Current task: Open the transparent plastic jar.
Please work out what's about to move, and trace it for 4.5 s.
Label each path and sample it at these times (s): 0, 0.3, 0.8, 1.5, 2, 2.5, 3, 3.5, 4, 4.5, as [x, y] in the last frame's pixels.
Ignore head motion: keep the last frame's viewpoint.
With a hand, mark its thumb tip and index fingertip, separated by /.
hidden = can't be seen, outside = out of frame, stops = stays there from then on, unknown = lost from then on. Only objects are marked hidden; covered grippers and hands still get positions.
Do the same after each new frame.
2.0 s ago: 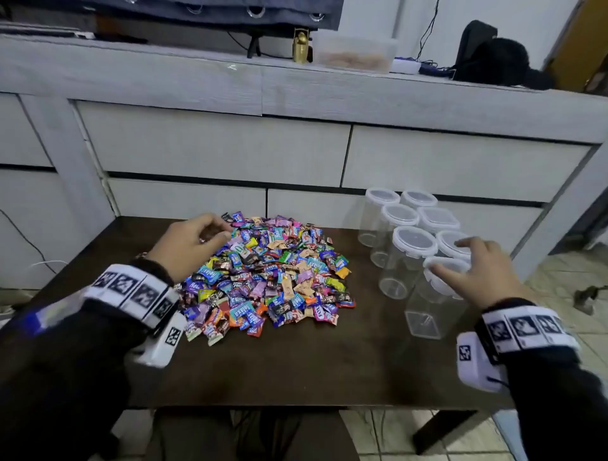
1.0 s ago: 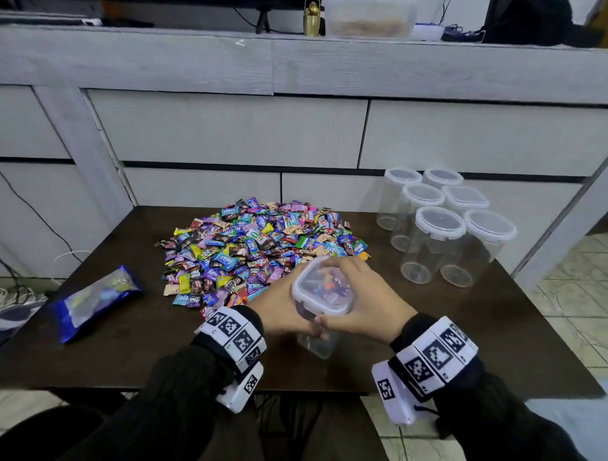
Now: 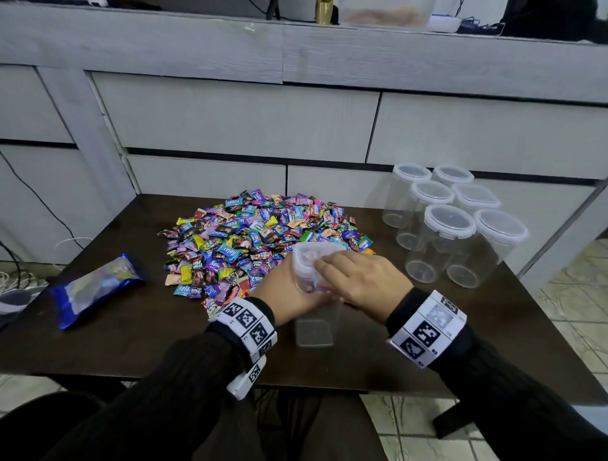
square transparent plastic jar: [316, 306] [319, 311] [321, 308] [315, 308] [317, 305] [310, 307] [310, 308] [309, 308] stops
square clip-on jar lid: [318, 259] [317, 258] [325, 256] [320, 267] [320, 269] [313, 272] [313, 273] [312, 270] [308, 274] [307, 276]
left hand: [331, 296]/[317, 262] [335, 283]/[331, 267] [349, 293]/[340, 256] [322, 309]/[323, 260] [309, 307]/[310, 247] [313, 314]/[310, 268] [317, 312]/[319, 279] [308, 313]/[305, 247] [310, 316]/[315, 283] [310, 315]/[315, 288]
right hand: [327, 278]/[322, 267] [328, 269]/[317, 252] [335, 276]/[327, 254] [345, 268]/[331, 257] [356, 275]/[340, 261] [346, 292]/[324, 269] [338, 275]/[325, 262] [340, 281]/[333, 266] [346, 295]/[321, 277] [333, 277]/[318, 269]

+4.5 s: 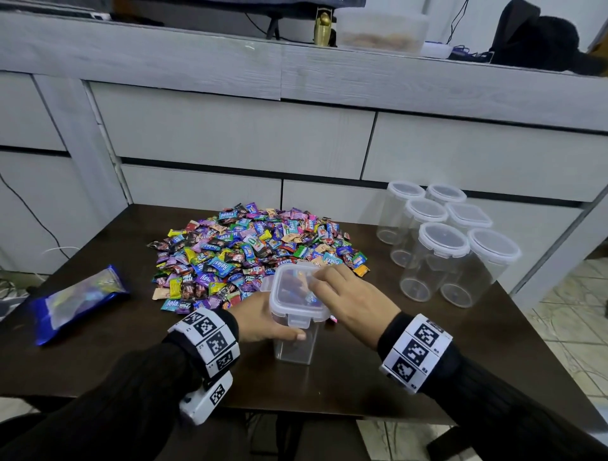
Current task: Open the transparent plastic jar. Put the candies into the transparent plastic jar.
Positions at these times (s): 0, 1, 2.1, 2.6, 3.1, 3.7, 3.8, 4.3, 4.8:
square clip-on jar lid: [300, 293] [290, 286] [461, 345] [459, 331] stops
handful of wrapped candies: hidden hidden hidden hidden hidden [240, 284] [240, 281] [244, 241] [308, 256]
handful of wrapped candies: hidden hidden hidden hidden hidden [329, 268] [334, 266] [339, 235] [336, 245]
left hand: [303, 334]/[308, 305] [300, 329]/[310, 300] [304, 349]/[296, 276] [248, 310]/[212, 271] [261, 317]/[238, 278] [261, 290]/[251, 273] [264, 288]/[250, 272] [263, 234]/[253, 240] [328, 253]/[319, 255]
right hand: [327, 295]/[312, 286] [272, 314]/[288, 268] [443, 358]/[460, 326] [325, 313]/[359, 274] [313, 302]/[307, 273] [328, 277]/[322, 269] [331, 272]/[327, 264] [329, 240]/[325, 228] [326, 248]/[322, 235]

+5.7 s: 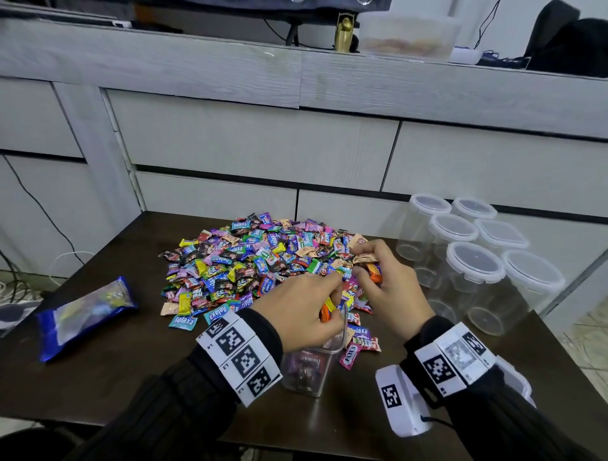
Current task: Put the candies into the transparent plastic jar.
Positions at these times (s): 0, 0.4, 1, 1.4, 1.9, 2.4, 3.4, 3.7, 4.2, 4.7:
square transparent plastic jar: [312, 355] [312, 355] [307, 348] [305, 348] [307, 347] stops
handful of wrapped candies: [328, 308] [304, 372] [304, 372] [304, 372] [304, 372] [304, 372] hidden hidden hidden hidden
handful of wrapped candies: [367, 264] [369, 261] [313, 288] [308, 310] [319, 300] [310, 310] [305, 345] stops
handful of wrapped candies: hidden hidden hidden hidden hidden hidden hidden hidden [266, 297] [270, 254]
handful of wrapped candies: hidden hidden hidden hidden hidden hidden hidden hidden [346, 298] [372, 285]
left hand: [342, 309]/[338, 300] [351, 302]/[336, 291] [328, 361]/[313, 286] [325, 350]/[314, 287] [324, 349]/[315, 284] [323, 351]/[313, 288] [280, 347]/[258, 294] [285, 332]/[275, 286] [282, 297]/[268, 289] [285, 249]/[272, 251]
right hand: [355, 267]/[352, 254] [356, 264]/[354, 251] [300, 292]/[293, 274] [302, 321]/[289, 302] [302, 300]/[297, 288] [288, 320]/[290, 295] [328, 316]/[340, 291] [301, 327]/[311, 292] [337, 310]/[332, 299] [364, 292]/[358, 282]

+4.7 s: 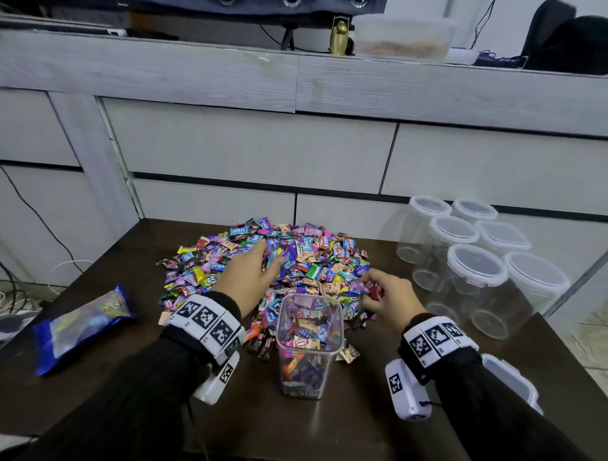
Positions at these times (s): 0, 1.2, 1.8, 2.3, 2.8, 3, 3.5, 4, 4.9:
handful of wrapped candies: [268, 260] [322, 319] [308, 354] hidden hidden hidden hidden hidden hidden
handful of wrapped candies: [372, 290] [380, 262] [384, 255] [328, 277] [317, 302] [320, 302] [304, 311] [308, 336] [308, 336]
left hand: [283, 255]/[270, 258] [342, 325]/[338, 301] [337, 340]/[333, 287] [324, 358]/[317, 280] [319, 359]/[308, 301] [320, 361]/[309, 302] [319, 357]/[312, 295] [284, 378]/[284, 284] [282, 326]/[277, 287]
right hand: [364, 298]/[359, 287] [362, 270]/[365, 259] [367, 263]/[368, 251] [320, 286]/[310, 272] [309, 316]/[302, 289] [308, 326]/[302, 292] [284, 323]/[283, 302] [343, 292]/[355, 272] [298, 326]/[293, 291]

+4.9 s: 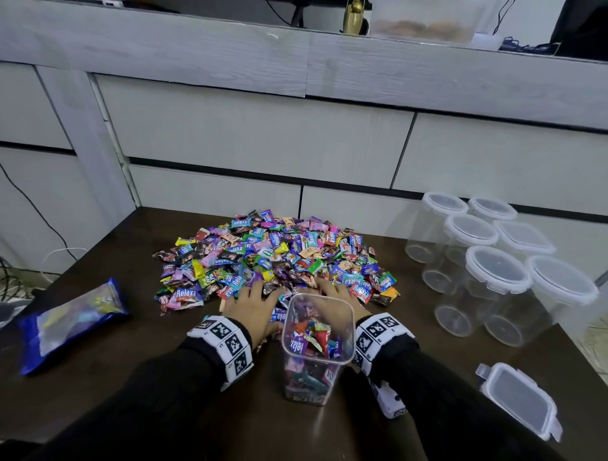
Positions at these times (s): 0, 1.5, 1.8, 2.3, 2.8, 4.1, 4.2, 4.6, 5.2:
square transparent plastic jar: [316, 351] [316, 351] [316, 351] [316, 351] [316, 351] [313, 361] stops
handful of wrapped candies: hidden [330, 301] [336, 320] [334, 324] [338, 326] hidden hidden hidden hidden
handful of wrapped candies: hidden [370, 273] [369, 275] [371, 278] [376, 276] [330, 302] [329, 303] [315, 316] [314, 329]
left hand: [285, 326]/[280, 285] [348, 313]/[334, 295] [341, 328]/[344, 301] [345, 330]/[344, 301] [351, 337]/[341, 312] [335, 372]/[317, 291] [335, 372]/[317, 293] [334, 368]/[317, 292] [336, 369]/[322, 299]
right hand: [302, 328]/[297, 289] [365, 283]/[350, 262] [361, 283]/[348, 262] [365, 287]/[351, 265] [368, 284]/[354, 262] [321, 313]/[301, 288] [318, 316]/[301, 290] [312, 337]/[300, 296] [305, 328]/[294, 326]

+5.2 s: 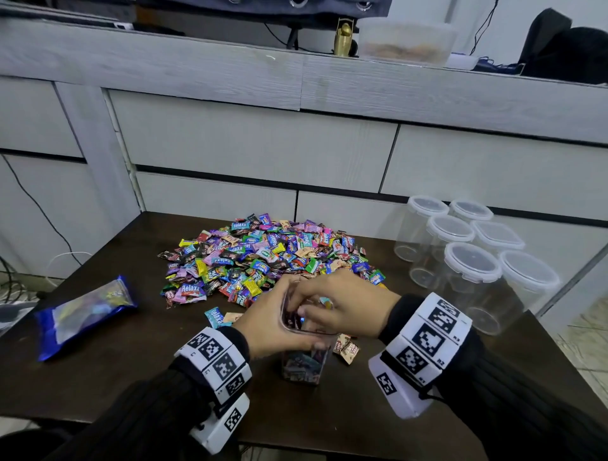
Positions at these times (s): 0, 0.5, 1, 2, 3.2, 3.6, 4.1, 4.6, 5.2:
handful of wrapped candies: hidden hidden hidden hidden [308, 296] [305, 304] [308, 306] [307, 312] [300, 313]
right hand: [300, 308]/[290, 309] [346, 354]/[370, 294] [332, 318]/[341, 279] [324, 316]/[320, 305] [288, 304]/[294, 285] [286, 318]/[288, 290] [294, 312]/[298, 297] [298, 306]/[300, 298] [295, 317]/[305, 310]

